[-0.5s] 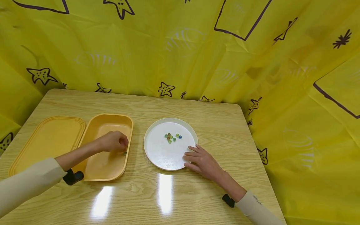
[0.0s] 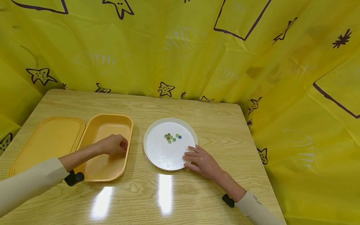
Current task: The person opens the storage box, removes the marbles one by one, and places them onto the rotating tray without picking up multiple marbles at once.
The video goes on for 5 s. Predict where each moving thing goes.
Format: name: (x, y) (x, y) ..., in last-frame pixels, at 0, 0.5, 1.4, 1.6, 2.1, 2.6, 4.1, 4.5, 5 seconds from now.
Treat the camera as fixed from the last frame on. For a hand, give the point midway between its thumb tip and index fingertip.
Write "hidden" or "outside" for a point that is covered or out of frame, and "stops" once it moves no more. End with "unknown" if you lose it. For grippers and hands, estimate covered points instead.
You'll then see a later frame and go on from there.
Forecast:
small green glass marble: hidden hidden (126, 131) (131, 129) (149, 130) (162, 128) (167, 132) stops
left hand: (127, 154) (126, 154) (129, 133) (134, 130) (151, 131) (164, 129) (169, 132) stops

